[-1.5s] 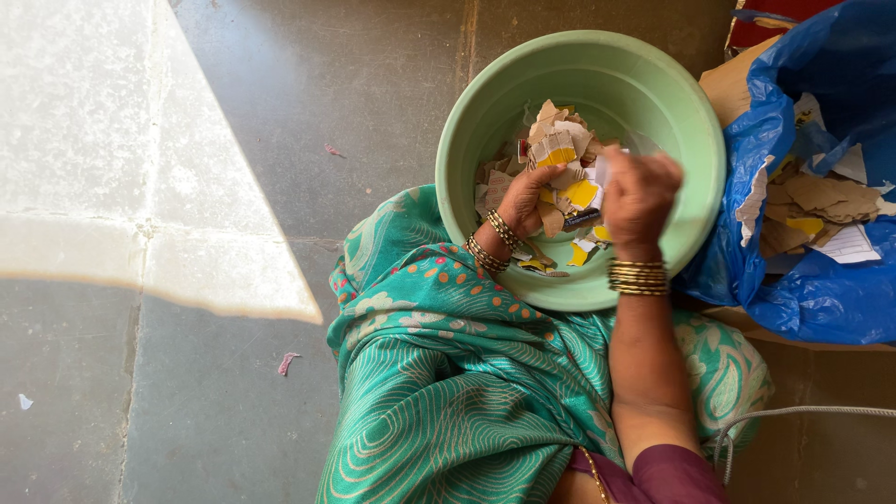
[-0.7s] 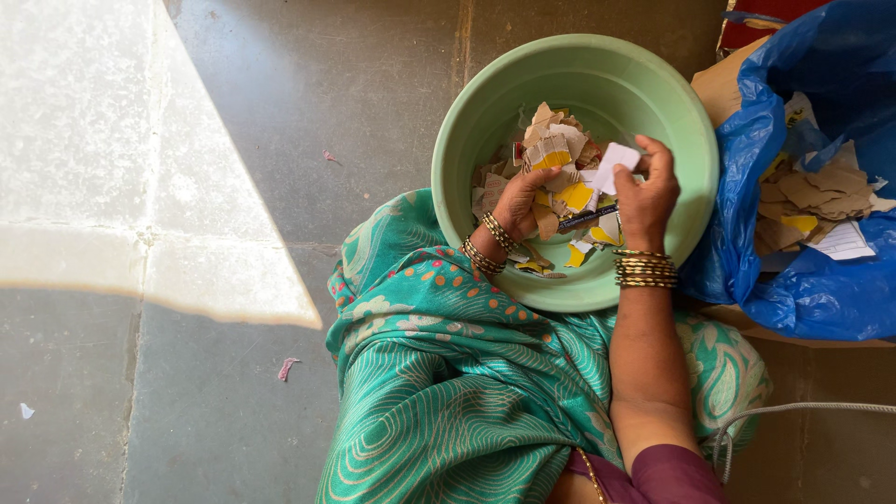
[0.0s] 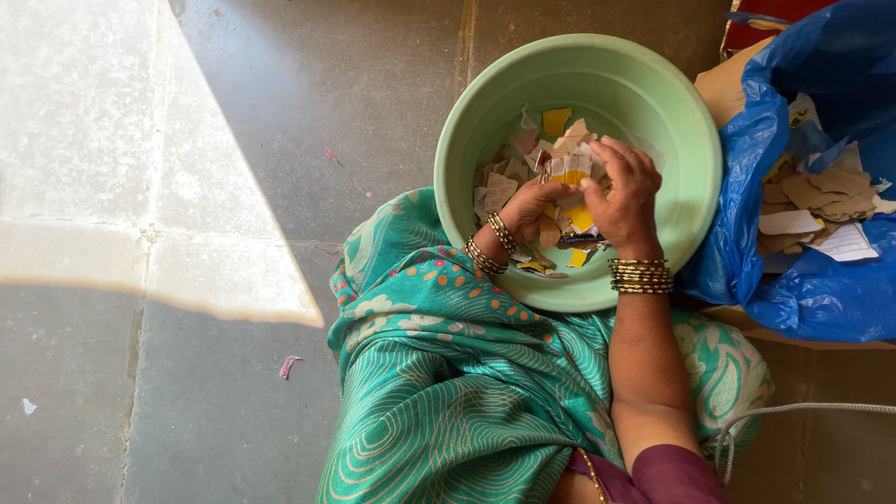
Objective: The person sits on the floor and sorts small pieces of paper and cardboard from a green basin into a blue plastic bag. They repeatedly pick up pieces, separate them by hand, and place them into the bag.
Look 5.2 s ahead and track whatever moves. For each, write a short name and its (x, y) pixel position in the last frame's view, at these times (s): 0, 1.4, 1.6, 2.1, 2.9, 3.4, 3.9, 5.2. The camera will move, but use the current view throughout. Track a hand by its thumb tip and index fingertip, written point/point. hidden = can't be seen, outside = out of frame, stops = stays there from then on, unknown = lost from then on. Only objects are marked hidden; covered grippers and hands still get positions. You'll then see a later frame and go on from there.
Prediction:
yellow card piece with pale back: hidden (573, 171) (575, 171) (572, 181) (835, 206) stops
tan cardboard scrap: hidden hidden hidden hidden (583, 158) (602, 158) (818, 165) (839, 169)
left hand: (571, 188)/(583, 182) (560, 167)/(579, 166) (560, 167)/(575, 161) (556, 164)/(573, 165) (573, 188)/(587, 185) (571, 189)/(581, 188) (571, 183)/(596, 182) (557, 161)/(586, 167)
right hand: (588, 181)/(598, 147) (809, 168)/(860, 156) (730, 157)/(751, 139) (590, 178)/(606, 171) (595, 192)/(589, 150) (603, 173)/(603, 156) (821, 188)/(851, 155) (572, 197)/(589, 157)

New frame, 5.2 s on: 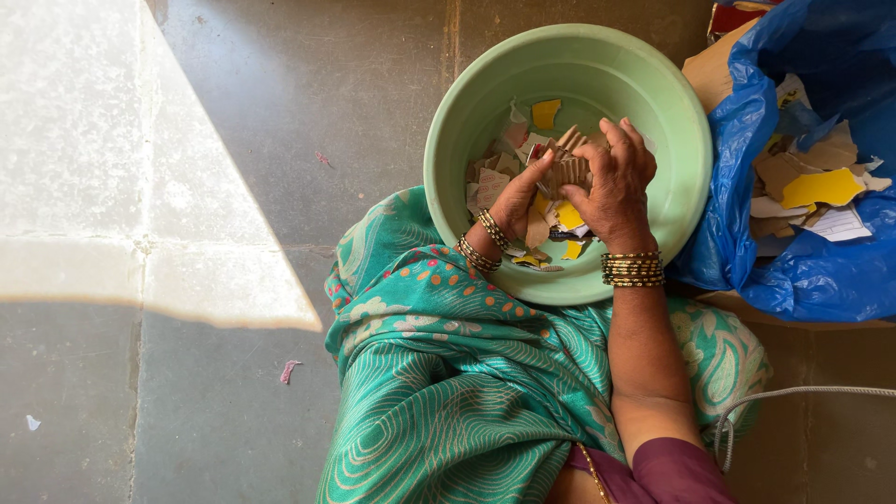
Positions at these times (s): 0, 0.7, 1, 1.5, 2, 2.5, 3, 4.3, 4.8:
corrugated cardboard piece: (568, 165) (769, 142) (867, 210) stops
brown cardboard scrap: hidden hidden hidden (601, 150) (608, 146) (774, 204) stops
left hand: (547, 155)/(576, 160) (554, 163)/(573, 163) (553, 164)/(571, 164) (557, 166)/(572, 165) (557, 169)/(571, 170) (561, 178)/(571, 179) (550, 164)/(576, 168) (535, 156)/(546, 160) (535, 156)/(546, 157)
right hand: (563, 191)/(577, 150) (773, 144)/(785, 144) (703, 146)/(723, 127) (596, 175)/(620, 132) (628, 153)/(633, 132) (670, 146)/(675, 128) (573, 179)/(574, 136) (563, 212)/(568, 169) (584, 184)/(596, 175)

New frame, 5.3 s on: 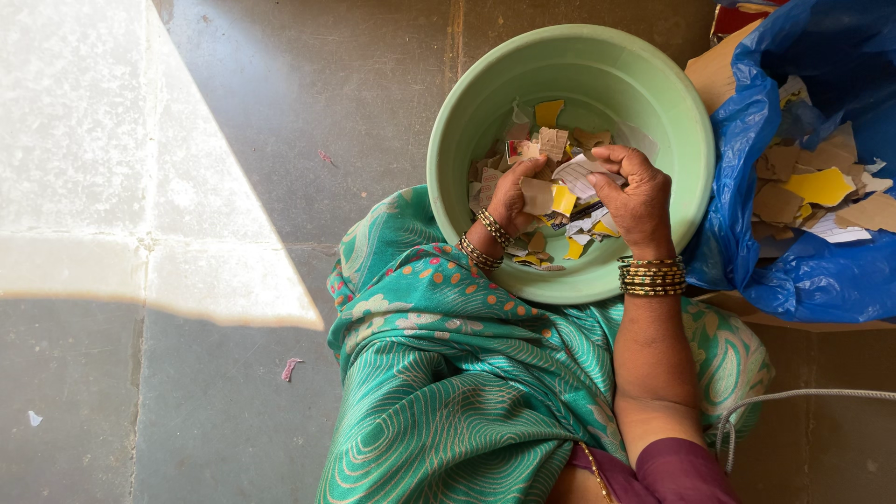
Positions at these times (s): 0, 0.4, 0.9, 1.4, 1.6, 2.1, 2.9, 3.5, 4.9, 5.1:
bunch of paper and cardboard scraps: (542, 171) (541, 171) (535, 169) (534, 168) (536, 169) (542, 169) (538, 171) (548, 190) (550, 200) (549, 200)
white printed paper scrap: (580, 174) (795, 138) (761, 191) (761, 191) (761, 191) (761, 191) hidden hidden hidden hidden
small yellow card piece: (563, 199) (562, 201) (562, 189) (614, 166) (806, 152) (824, 209) stops
yellow and white printed wrapper: hidden (580, 183) (580, 183) (580, 183) (580, 183) (587, 182) (853, 166) (791, 191) stops
ribbed brown cardboard scrap: (552, 143) (550, 142) (539, 138) (538, 138) (542, 138) (553, 143) (548, 144) (578, 165) (573, 172) (600, 161)
pale beige card scrap: (536, 196) (535, 198) (533, 196) (538, 199) (539, 200) (542, 205) (541, 204) (548, 216) stops
left hand: (540, 159)/(552, 161) (540, 156)/(549, 162) (528, 155)/(541, 155) (528, 156)/(545, 155) (531, 157)/(549, 155) (540, 158)/(553, 160) (536, 160)/(560, 155) (556, 182)/(572, 180) (559, 179)/(568, 173) (559, 178)/(574, 172)
right hand: (592, 177)/(599, 150) (787, 165)/(824, 132) (559, 202)/(571, 171) (636, 169)/(640, 151) (809, 171)/(835, 153) (608, 179)/(630, 143) (854, 188)/(864, 174) (592, 171)/(604, 145) (586, 178)/(589, 148) (618, 165)/(624, 141)

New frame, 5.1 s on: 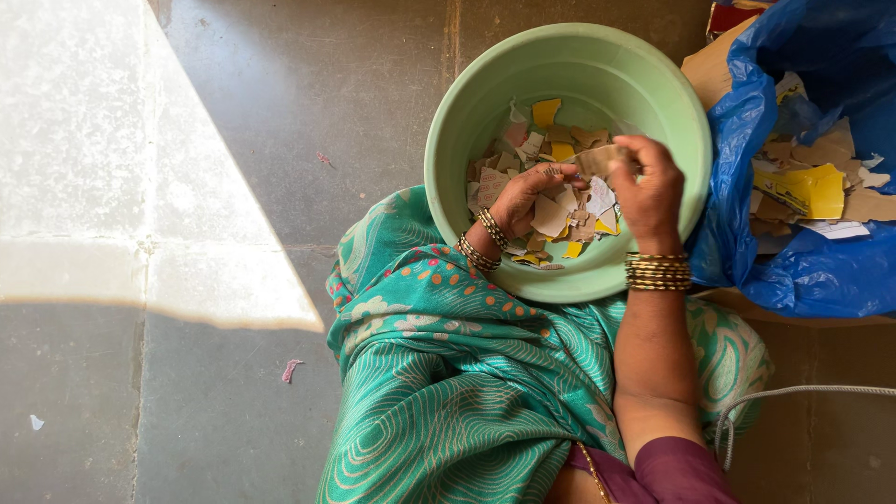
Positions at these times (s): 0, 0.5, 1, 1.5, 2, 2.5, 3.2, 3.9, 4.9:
bunch of paper and cardboard scraps: (549, 199) (548, 193) (542, 192) (541, 186) (538, 179) (548, 181) (544, 175) (554, 177) (558, 181)
ribbed brown cardboard scrap: (599, 160) (817, 177) stops
pale beige card scrap: (550, 214) (546, 204) (548, 184) (864, 163) hidden hidden hidden hidden hidden
small yellow scrap: hidden hidden (547, 212) (549, 201) (540, 192) (822, 171) (825, 208) stops
left hand: (558, 177)/(574, 171) (543, 160)/(561, 158) (535, 160)/(554, 157) (528, 156)/(546, 150) (525, 158)/(541, 150) (526, 157)/(542, 151) (528, 157)/(535, 147) (547, 161)/(556, 162) (554, 166)/(556, 166)
right hand: (617, 163)/(623, 138) (684, 154)/(699, 135) (553, 196)/(545, 187) (755, 152)/(793, 125) (554, 202)/(548, 190) (819, 161)/(881, 148) (543, 197)/(536, 185) (581, 167)/(585, 155) (591, 183)/(589, 161)

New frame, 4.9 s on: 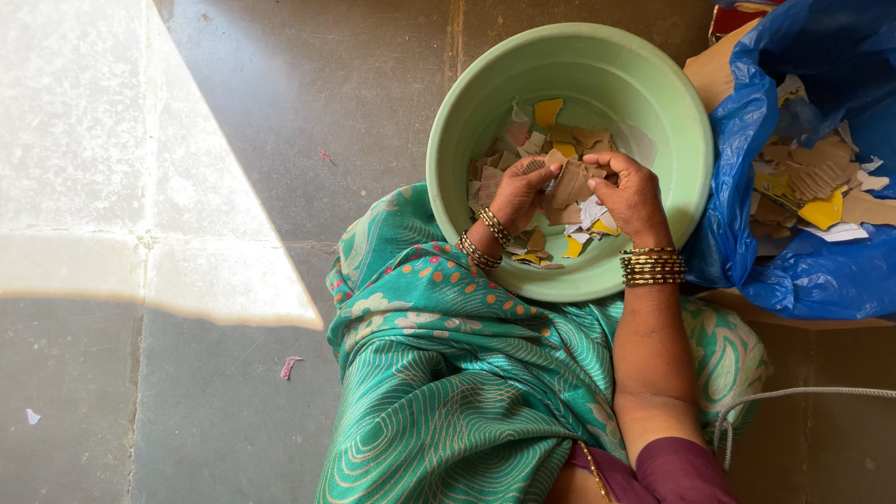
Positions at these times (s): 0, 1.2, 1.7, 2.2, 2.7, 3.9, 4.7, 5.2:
torn brown cardboard piece: (568, 185) (560, 174) (818, 167) (793, 213) (793, 213) hidden hidden hidden
brown cardboard strip: hidden hidden (570, 160) (631, 141) (762, 196) stops
squarish brown cardboard scrap: hidden hidden (559, 197) (560, 201) (559, 187) (556, 183) (812, 147) (812, 147)
small white paper scrap: hidden hidden hidden (561, 175) (550, 160) (546, 155) (563, 166) (574, 165)
left hand: (554, 165)/(556, 165) (542, 158)/(540, 154) (541, 159)/(543, 154) (544, 163)/(550, 158) (525, 151)/(537, 146) (521, 151)/(534, 145) (529, 150)/(551, 150) (534, 151)/(560, 153)
right hand: (591, 182)/(589, 160) (573, 179)/(593, 135) (786, 169)/(841, 146) (653, 159)/(663, 136) (602, 183)/(625, 149) (575, 185)/(600, 141) (647, 169)/(648, 141) (609, 163)/(599, 153)

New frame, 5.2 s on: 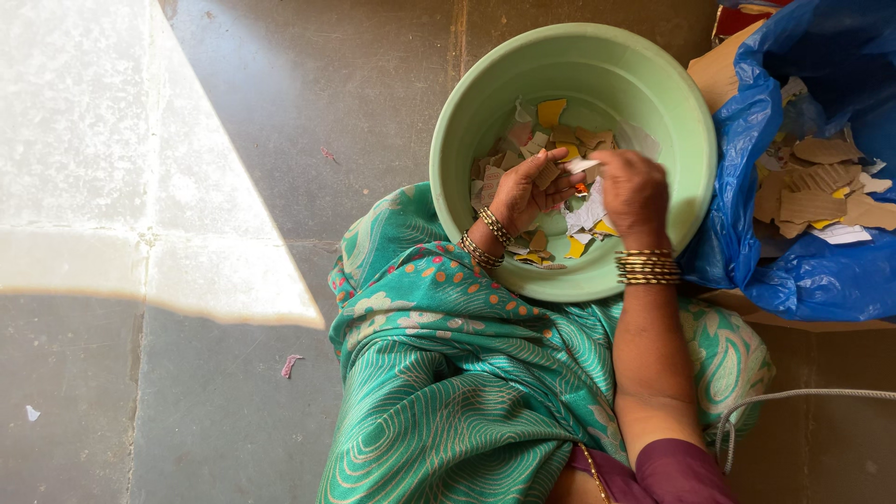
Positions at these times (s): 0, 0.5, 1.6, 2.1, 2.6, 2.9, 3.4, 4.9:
green plastic basin: (573, 162) (573, 162) (584, 160) (593, 155) stops
small white paper scrap: (581, 165) (828, 187) (828, 187) hidden hidden hidden hidden hidden
heap of mixed small scraps: (546, 221) (546, 221) (546, 221) (543, 175) (516, 185) (508, 200) (512, 205) (518, 197)
left hand: (541, 151)/(567, 153) (539, 148)/(562, 142) (468, 125)/(450, 93) (478, 143)/(466, 115) (485, 141)/(467, 114) stops
right hand: (617, 164)/(607, 153) (604, 167)/(618, 144) (598, 164)/(625, 134) (579, 150)/(623, 138) (502, 167)/(521, 144) (498, 221)/(502, 163) (506, 233)/(504, 175) (500, 211)/(485, 186)

